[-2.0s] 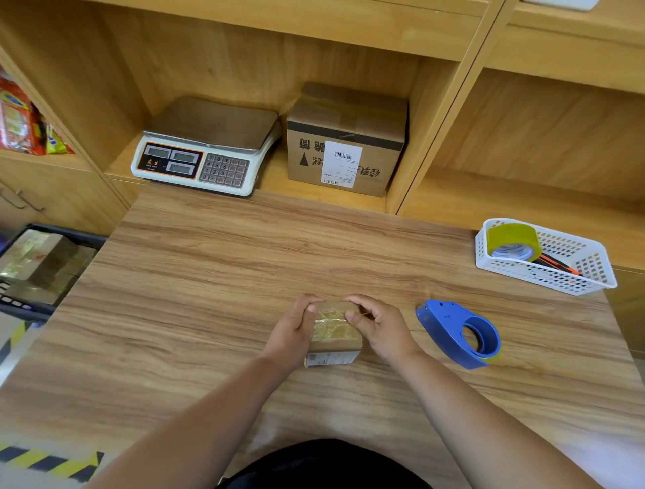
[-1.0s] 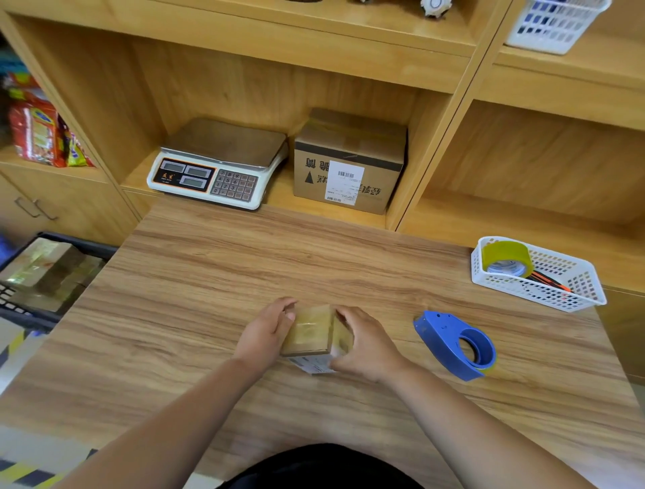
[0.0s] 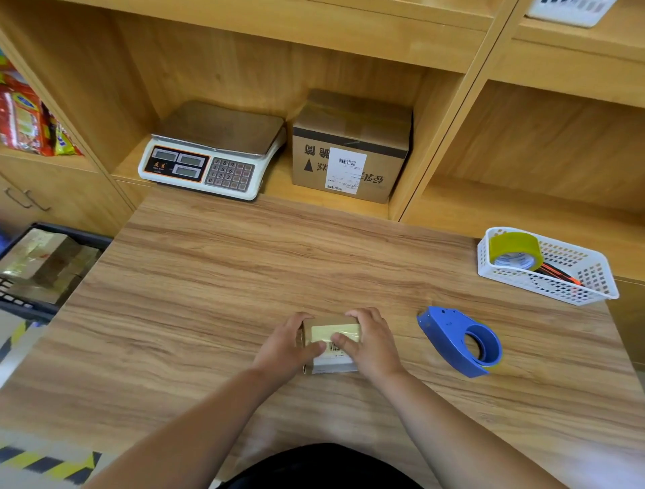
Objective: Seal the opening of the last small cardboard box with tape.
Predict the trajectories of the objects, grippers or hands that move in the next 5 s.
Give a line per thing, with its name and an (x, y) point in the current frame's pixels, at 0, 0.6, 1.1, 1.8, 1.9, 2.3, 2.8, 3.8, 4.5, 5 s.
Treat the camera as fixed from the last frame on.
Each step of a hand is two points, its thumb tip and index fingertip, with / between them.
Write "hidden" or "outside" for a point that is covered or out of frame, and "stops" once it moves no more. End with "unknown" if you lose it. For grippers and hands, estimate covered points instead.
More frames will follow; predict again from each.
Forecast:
small taped cardboard box with white label: (332, 345) (327, 346) (338, 346) (340, 346) (340, 347) (341, 347) (341, 347) (339, 344) (324, 335) (317, 344)
left hand: (323, 342)/(315, 320) (311, 323)/(314, 318) (309, 323)/(315, 317) (309, 325)/(313, 316) (310, 325)/(315, 317) (310, 327)/(317, 318) (338, 333)/(304, 312) (308, 325)/(307, 319) (289, 309)/(307, 308) (322, 340)/(313, 294)
right hand: (329, 333)/(343, 313) (320, 323)/(347, 314) (358, 320)/(381, 319) (344, 333)/(368, 340) (339, 336)/(367, 336) (365, 334)/(370, 349) (375, 332)/(370, 324) (376, 322)/(370, 337) (319, 329)/(362, 295) (310, 364)/(337, 295)

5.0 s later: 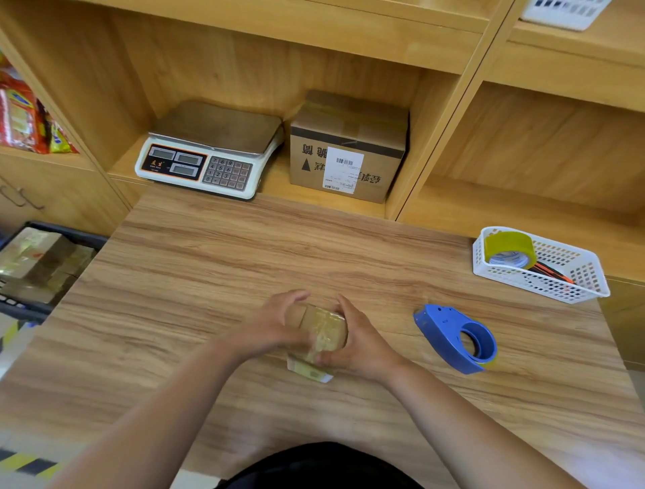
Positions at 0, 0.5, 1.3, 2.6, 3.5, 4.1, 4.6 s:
small taped cardboard box with white label: (315, 341) (319, 340) (323, 345) (334, 329) (327, 330) stops
left hand: (320, 337)/(312, 291) (319, 350)/(327, 306) (331, 315)/(319, 318) (309, 324)/(320, 317) (319, 338)/(316, 323) (313, 328)/(296, 308) (309, 363)/(295, 337)
right hand: (309, 360)/(335, 292) (313, 348)/(321, 317) (336, 312)/(330, 323) (333, 339)/(339, 323) (332, 314)/(352, 301) (366, 303)/(369, 319) (343, 357)/(346, 344)

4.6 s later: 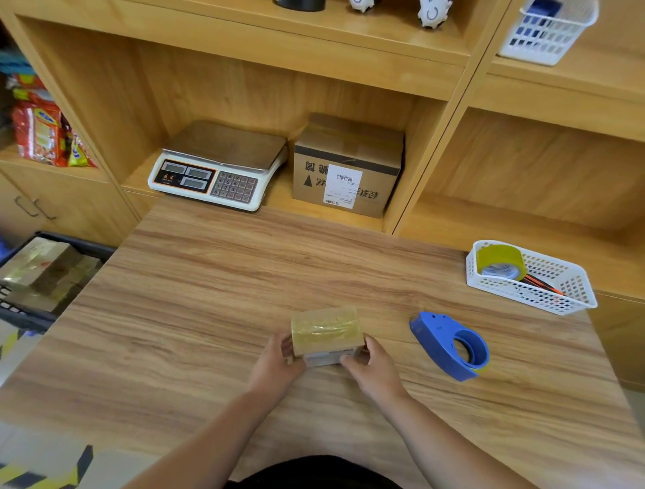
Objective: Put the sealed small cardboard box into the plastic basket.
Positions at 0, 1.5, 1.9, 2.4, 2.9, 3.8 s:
small taped cardboard box with white label: (326, 336) outside outside outside outside (74, 268)
left hand: (308, 365)/(295, 339) outside outside outside outside (57, 272)/(64, 267)
right hand: (340, 358)/(343, 345) outside outside outside outside (76, 276)/(81, 270)

